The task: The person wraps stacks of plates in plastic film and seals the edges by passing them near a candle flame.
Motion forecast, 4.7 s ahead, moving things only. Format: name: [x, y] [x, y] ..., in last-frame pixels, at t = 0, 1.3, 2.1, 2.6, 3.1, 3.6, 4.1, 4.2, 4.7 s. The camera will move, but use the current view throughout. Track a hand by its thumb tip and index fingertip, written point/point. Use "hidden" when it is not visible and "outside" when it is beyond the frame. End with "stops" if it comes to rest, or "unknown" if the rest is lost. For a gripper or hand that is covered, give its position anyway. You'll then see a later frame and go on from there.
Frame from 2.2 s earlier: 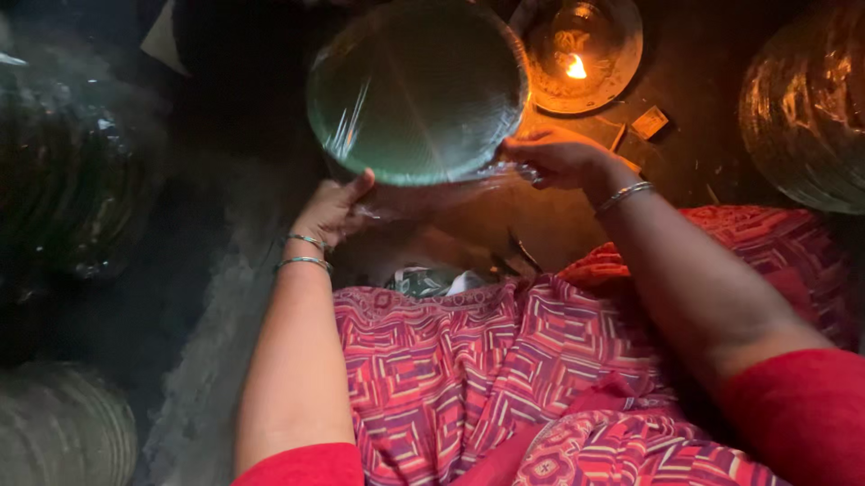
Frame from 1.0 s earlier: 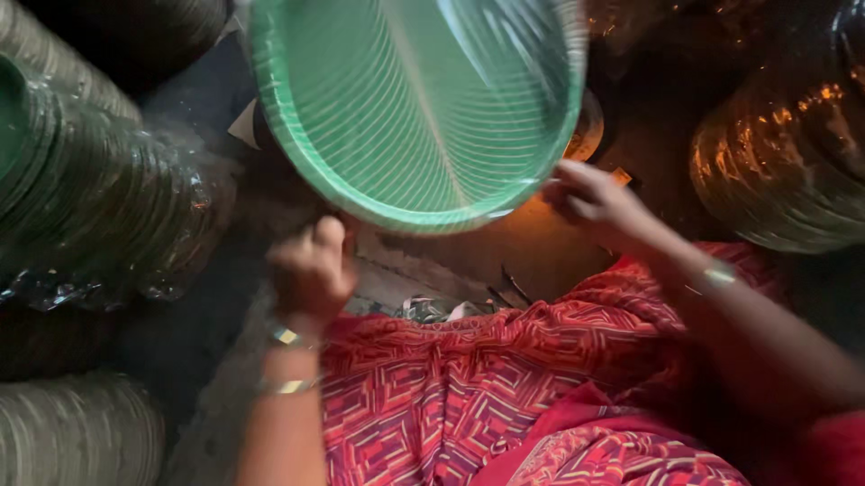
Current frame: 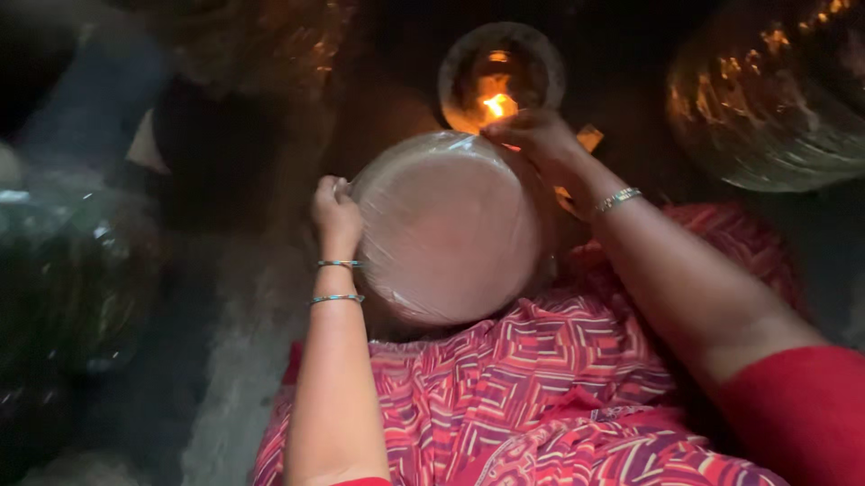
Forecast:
film-wrapped pack of green plates: [449, 229] [455, 233] [465, 213] [409, 197] [401, 169] [381, 156] [384, 156] [384, 156] [387, 171]
left hand: [344, 182]/[347, 186] [375, 150]/[379, 156] [403, 241]/[381, 231] [355, 233]/[298, 175] [364, 252]/[329, 209] [367, 219]/[342, 197] [370, 226]/[351, 214] [362, 248]/[338, 229] [368, 267]/[358, 256]
right hand: [495, 130]/[489, 133] [397, 176]/[392, 160] [506, 113]/[505, 118] [509, 141]/[498, 113] [476, 178]/[474, 164] [471, 182]/[474, 170] [460, 162]/[469, 156] [486, 169]/[495, 166] [483, 199]/[482, 183]

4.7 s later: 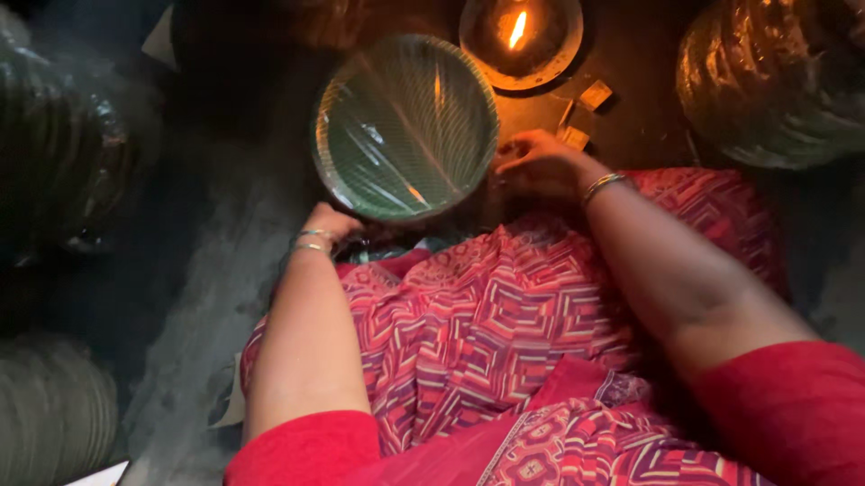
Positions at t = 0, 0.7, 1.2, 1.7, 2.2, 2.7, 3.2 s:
film-wrapped pack of green plates: [406, 128] [449, 255] [441, 189] [464, 195] [437, 198] [488, 250] [499, 186]
left hand: [370, 230]/[360, 217] [277, 164]/[265, 165] [310, 144]/[314, 141] [348, 157]/[350, 158] [302, 132]/[313, 141] [429, 167]/[427, 175] [380, 162]/[394, 171]
right hand: [503, 172]/[501, 156] [573, 29]/[568, 30] [537, 102]/[527, 102] [523, 83]/[530, 84] [525, 108]/[530, 84] [449, 190]/[443, 178] [558, 71]/[553, 69]

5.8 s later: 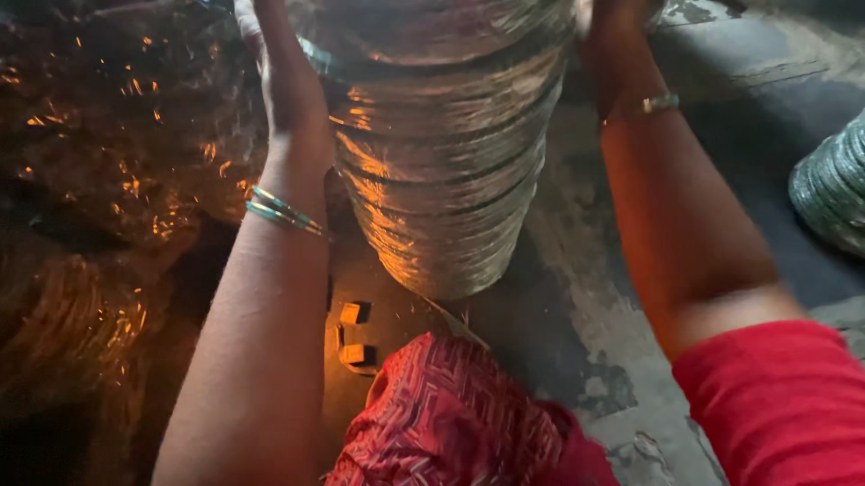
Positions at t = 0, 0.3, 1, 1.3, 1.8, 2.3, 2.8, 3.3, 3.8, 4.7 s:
film-wrapped pack of green plates: hidden hidden hidden hidden hidden hidden hidden hidden [309, 126] outside
tall stack of sealed plate packs: [443, 121] [439, 134] [423, 176] [419, 213] [402, 220] [394, 230] [403, 237] [451, 218] [366, 258] [576, 118]
left hand: [269, 11]/outside [235, 65]/[243, 35] [49, 347]/[151, 267] outside/[123, 378] outside/[135, 395] outside/[107, 418] outside/[91, 424] [237, 393]/[266, 355] [321, 348]/[347, 340] [444, 173]/[450, 156]

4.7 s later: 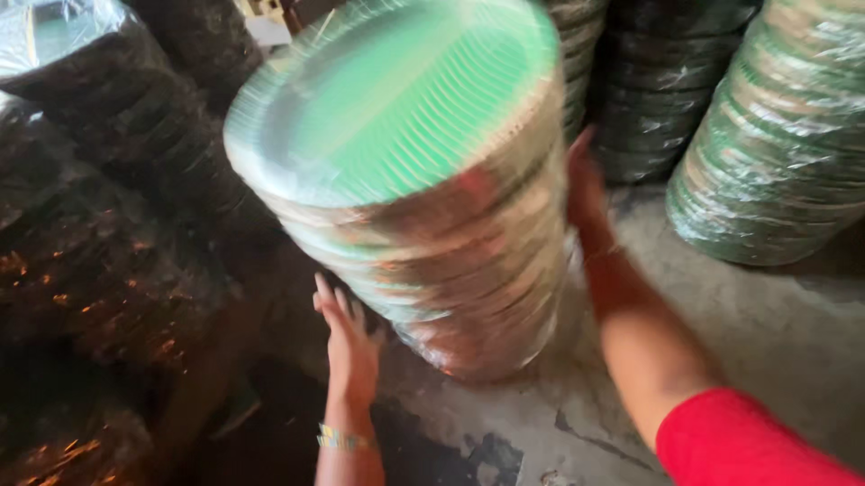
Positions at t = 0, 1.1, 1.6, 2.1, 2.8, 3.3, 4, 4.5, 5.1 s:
tall stack of sealed plate packs: [432, 223] [500, 234] [556, 250] [559, 250] [572, 260] hidden hidden hidden hidden
left hand: [328, 302]/[334, 279] [530, 426]/[497, 343] outside/[442, 468] outside/[443, 464] outside/[389, 447] unknown
right hand: [589, 143]/[575, 125] [460, 377]/[444, 348] [539, 321]/[518, 298] [509, 316]/[515, 283] [456, 479]/[455, 456] outside outside unknown

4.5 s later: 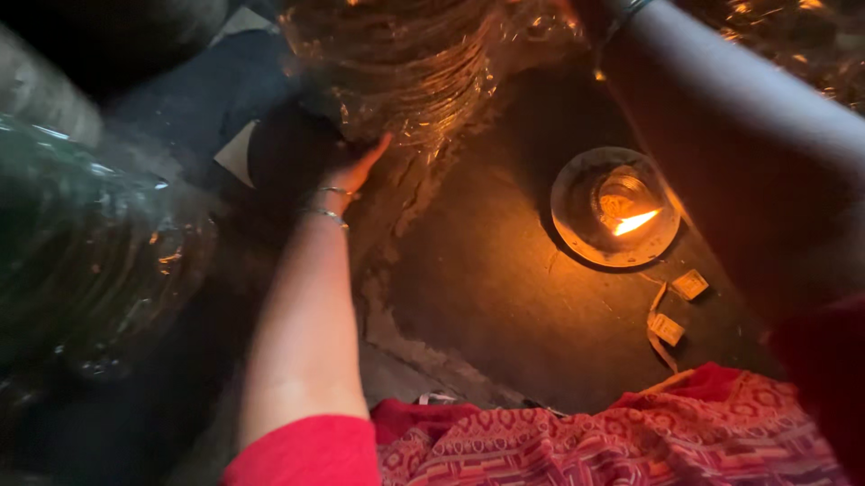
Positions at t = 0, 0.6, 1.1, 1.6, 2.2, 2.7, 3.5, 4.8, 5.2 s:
tall stack of loosely bagged plates: [399, 61] [416, 52] [254, 146] [272, 224] [121, 270] outside stops
film-wrapped pack of green plates: hidden hidden outside [178, 48] outside outside outside [496, 340] [503, 330]
left hand: [384, 129]/[365, 138] [352, 108]/[347, 122] [348, 331]/[349, 346] [329, 394]/[339, 393] [225, 455]/[236, 472] outside outside [421, 452]/[412, 439] outside

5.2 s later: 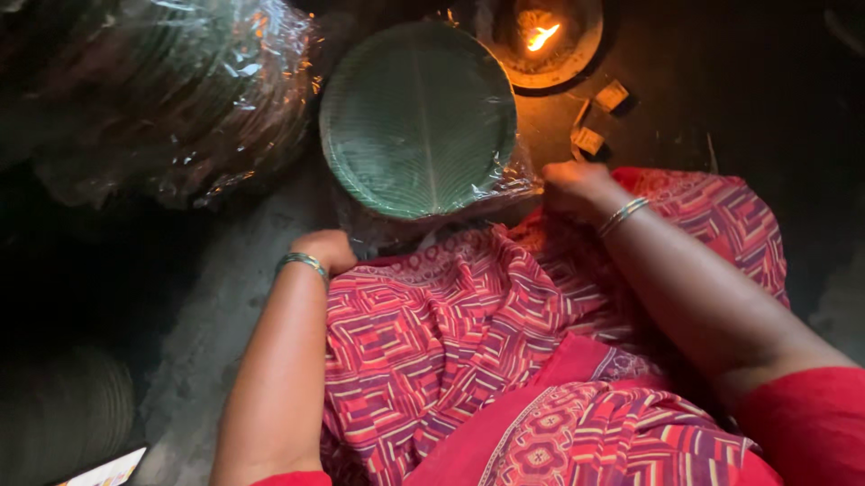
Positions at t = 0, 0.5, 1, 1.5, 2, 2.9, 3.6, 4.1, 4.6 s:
film-wrapped pack of green plates: [418, 121] [436, 134] [441, 112] [494, 238] [458, 228] [461, 207] [474, 201] [473, 189] [459, 177]
left hand: [355, 266]/[345, 259] [386, 169]/[383, 183] [384, 175]/[376, 193] [327, 208]/[324, 209] [277, 166]/[270, 170] [372, 134]/[373, 136] [435, 125]/[443, 121] [345, 131]/[357, 138] [404, 179]/[376, 165]
right hand: [538, 189]/[545, 169] [496, 174]/[508, 184] [531, 133]/[534, 153] [597, 195]/[584, 179] [598, 162]/[589, 147] [525, 120]/[523, 117] [483, 157]/[474, 142] [530, 107]/[526, 103] [543, 103]/[537, 104]

